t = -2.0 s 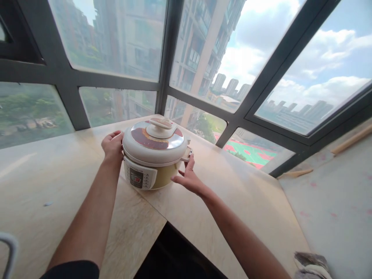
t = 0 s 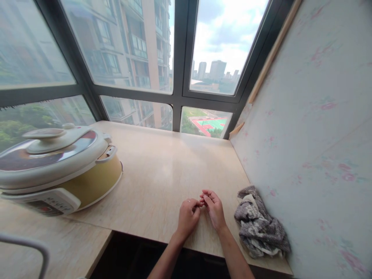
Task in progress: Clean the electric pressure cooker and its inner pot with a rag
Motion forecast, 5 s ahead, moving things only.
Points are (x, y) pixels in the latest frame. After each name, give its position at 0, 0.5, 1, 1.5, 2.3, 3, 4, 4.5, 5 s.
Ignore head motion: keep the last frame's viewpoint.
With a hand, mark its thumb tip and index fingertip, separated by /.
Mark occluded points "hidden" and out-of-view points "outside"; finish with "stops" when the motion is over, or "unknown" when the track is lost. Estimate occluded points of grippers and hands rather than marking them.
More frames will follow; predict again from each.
yellow and white pressure cooker body: (69, 183) (69, 183) (69, 183) (69, 183) (69, 183) (69, 183) (69, 183) (69, 188) (99, 196)
white and maroon cooker lid: (49, 153) (49, 153) (49, 153) (49, 153) (49, 153) (49, 153) (49, 153) (51, 156) (85, 161)
left hand: (196, 207)/(202, 208) (196, 208)/(202, 208) (196, 208)/(202, 208) (196, 208)/(202, 208) (196, 209)/(202, 208) (189, 220)/(196, 217) unknown
right hand: (204, 194)/(203, 192) (202, 195)/(201, 193) (202, 195)/(201, 193) (202, 195)/(201, 193) (202, 195)/(201, 193) (199, 198)/(201, 194) (116, 157)/(121, 161) (110, 156)/(109, 160) (136, 170)/(138, 175)

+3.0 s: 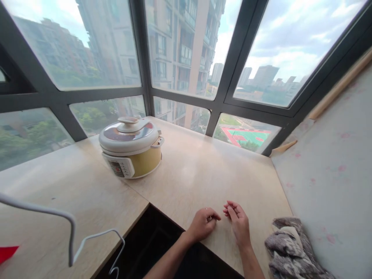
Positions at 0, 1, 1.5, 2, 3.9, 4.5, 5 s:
yellow and white pressure cooker body: (134, 158) (134, 158) (131, 159) (150, 171) (211, 209) stops
white and maroon cooker lid: (129, 134) (129, 134) (128, 135) (149, 143) (219, 173) stops
right hand: (227, 205)/(227, 202) (164, 145)/(166, 149) (159, 144)/(158, 147) (178, 159)/(178, 164) (247, 200)/(244, 199) (279, 164)/(275, 154) (217, 157)/(214, 147)

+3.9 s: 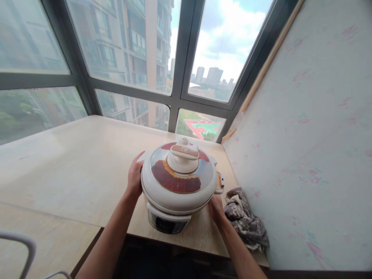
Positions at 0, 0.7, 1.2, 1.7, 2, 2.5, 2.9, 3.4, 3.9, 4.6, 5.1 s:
yellow and white pressure cooker body: (177, 208) (175, 209) (175, 211) (172, 211) (172, 211) (172, 211) (173, 211) (173, 211) (172, 211) (176, 205) (179, 196)
white and maroon cooker lid: (180, 170) (177, 171) (178, 173) (177, 173) (177, 173) (176, 173) (176, 173) (175, 173) (175, 173) (183, 168) (207, 145)
right hand: (206, 187)/(205, 187) (220, 154)/(217, 146) (172, 157)/(170, 146) (173, 155)/(171, 145) (172, 154)/(171, 145) (172, 153)/(171, 146) (172, 151)/(174, 146) (173, 149)/(177, 145) (170, 153)/(178, 148) (177, 143)/(183, 138) (204, 122)/(204, 125)

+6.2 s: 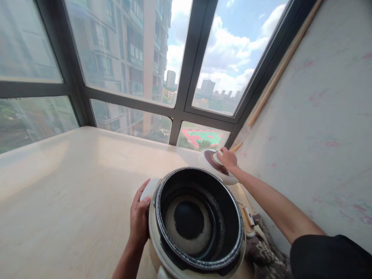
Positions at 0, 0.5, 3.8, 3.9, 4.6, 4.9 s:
yellow and white pressure cooker body: (196, 232) (193, 226) (159, 255) (160, 259) stops
white and maroon cooker lid: (219, 165) (213, 167) outside stops
black inner pot: (198, 219) (198, 219) (155, 207) (155, 208) (164, 265) hidden
left hand: (150, 196)/(149, 182) (150, 196)/(147, 182) (95, 207)/(108, 194) (98, 202)/(112, 194) (104, 210)/(109, 178) (168, 252)/(135, 200)
right hand: (217, 152)/(220, 150) (216, 163)/(219, 162) (195, 187)/(187, 180) (188, 191)/(183, 182) (206, 190)/(196, 178) (257, 199)/(257, 174)

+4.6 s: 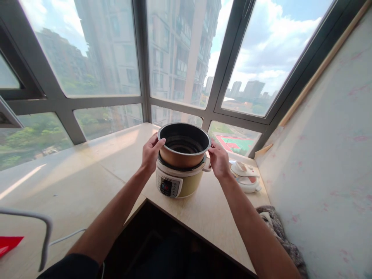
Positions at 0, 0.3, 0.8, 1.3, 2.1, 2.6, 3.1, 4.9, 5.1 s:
black inner pot: (184, 145) (207, 140) (263, 182) (245, 199) (232, 200) (232, 198) (231, 198) (228, 201) (228, 201)
gray patterned rag: (279, 235) (279, 235) (279, 235) (279, 235) (279, 235) (279, 235) (279, 235) (279, 235) (267, 229)
left hand: (166, 140)/(166, 133) (185, 153)/(177, 136) (237, 189)/(238, 162) (227, 204)/(226, 180) (214, 201)/(210, 182) (210, 195)/(211, 184) (210, 196)/(211, 185) (206, 197)/(207, 185) (206, 196)/(208, 185)
right hand: (210, 148)/(206, 143) (235, 150)/(244, 143) (294, 199)/(308, 189) (268, 214)/(275, 203) (256, 211)/(262, 203) unknown

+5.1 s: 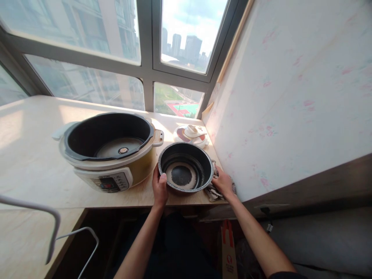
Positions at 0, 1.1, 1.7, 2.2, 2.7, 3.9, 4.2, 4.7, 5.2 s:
gray patterned rag: (220, 186) (226, 147) (165, 170) (147, 173) (175, 169) (176, 180) (173, 172) (188, 175) (185, 179)
left hand: (163, 173)/(163, 161) (164, 173)/(162, 161) (163, 174)/(161, 161) (152, 172)/(162, 162) (165, 171)/(162, 162) stops
right hand: (209, 175)/(212, 167) (241, 137)/(245, 130) (176, 163)/(173, 153) (166, 181)/(164, 166) (171, 152)/(179, 147) (172, 180)/(173, 173) (173, 169)/(172, 161) (191, 176)/(189, 172) (177, 189)/(174, 183)

